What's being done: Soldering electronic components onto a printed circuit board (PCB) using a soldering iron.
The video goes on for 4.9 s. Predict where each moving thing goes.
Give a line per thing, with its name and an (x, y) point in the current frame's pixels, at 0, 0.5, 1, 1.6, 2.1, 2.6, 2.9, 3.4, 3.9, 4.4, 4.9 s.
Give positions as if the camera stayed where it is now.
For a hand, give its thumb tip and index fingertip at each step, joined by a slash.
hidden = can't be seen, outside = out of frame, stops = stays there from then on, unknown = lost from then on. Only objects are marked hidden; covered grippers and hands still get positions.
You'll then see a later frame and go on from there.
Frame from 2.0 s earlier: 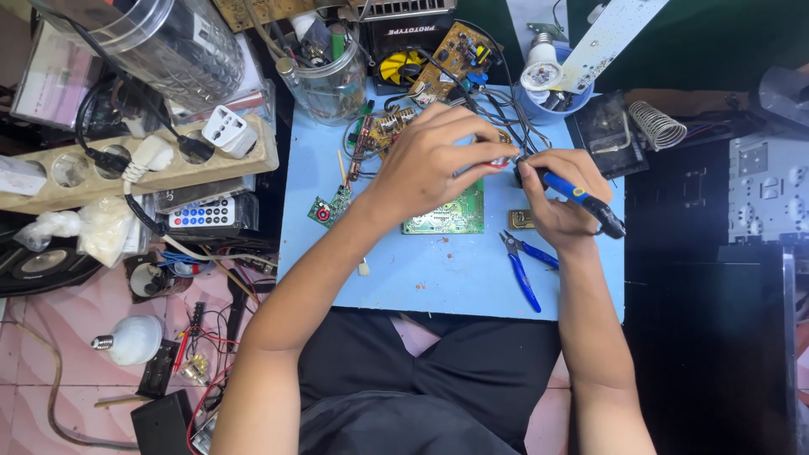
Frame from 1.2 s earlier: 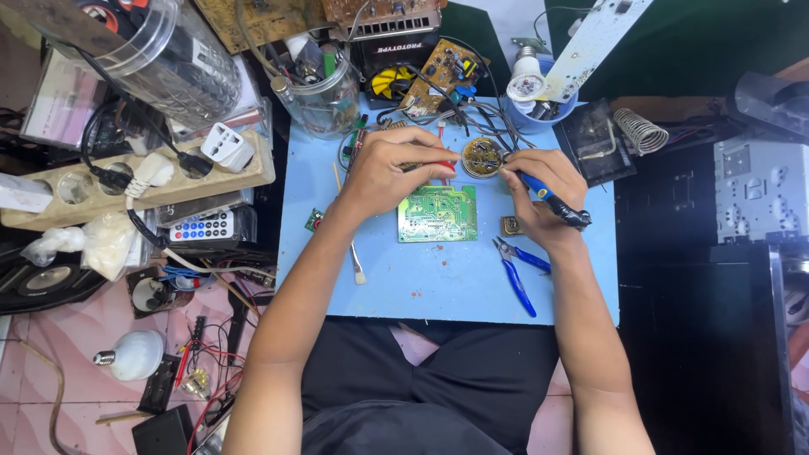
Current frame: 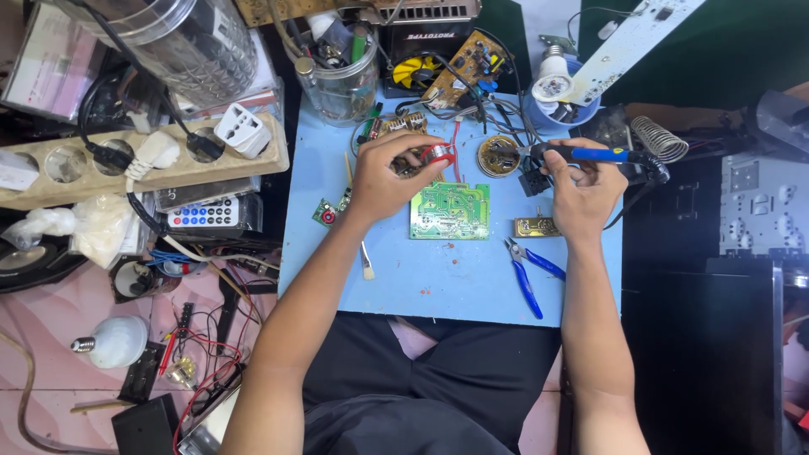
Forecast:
blue-handled soldering iron: (569, 153) (566, 154) (568, 154) (589, 149) (559, 172) (540, 180) stops
small red spool of solder wire: (439, 153) (437, 152) (434, 145) (431, 160) (431, 210) (438, 213) stops
left hand: (445, 165)/(442, 144) (442, 161)/(440, 142) (438, 154)/(438, 136) (440, 168)/(443, 145) (441, 220)/(442, 199) (449, 223)/(452, 206) stops
right hand: (550, 149)/(562, 143) (547, 150)/(560, 144) (549, 150)/(561, 144) (586, 139)/(589, 138) (540, 167)/(547, 166) (520, 179)/(528, 178) stops

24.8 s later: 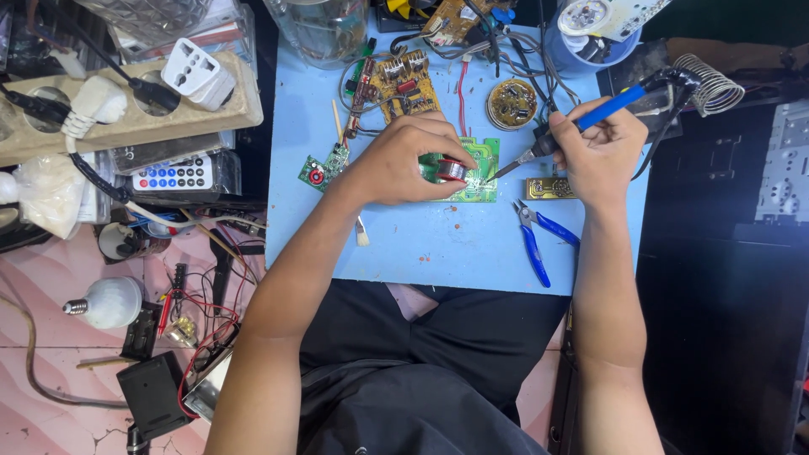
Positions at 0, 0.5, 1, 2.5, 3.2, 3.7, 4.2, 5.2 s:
blue-handled soldering iron: (574, 126) (568, 128) (560, 128) stops
right hand: (555, 108)/(564, 121) (547, 110)/(557, 121) (541, 112)/(550, 121) stops

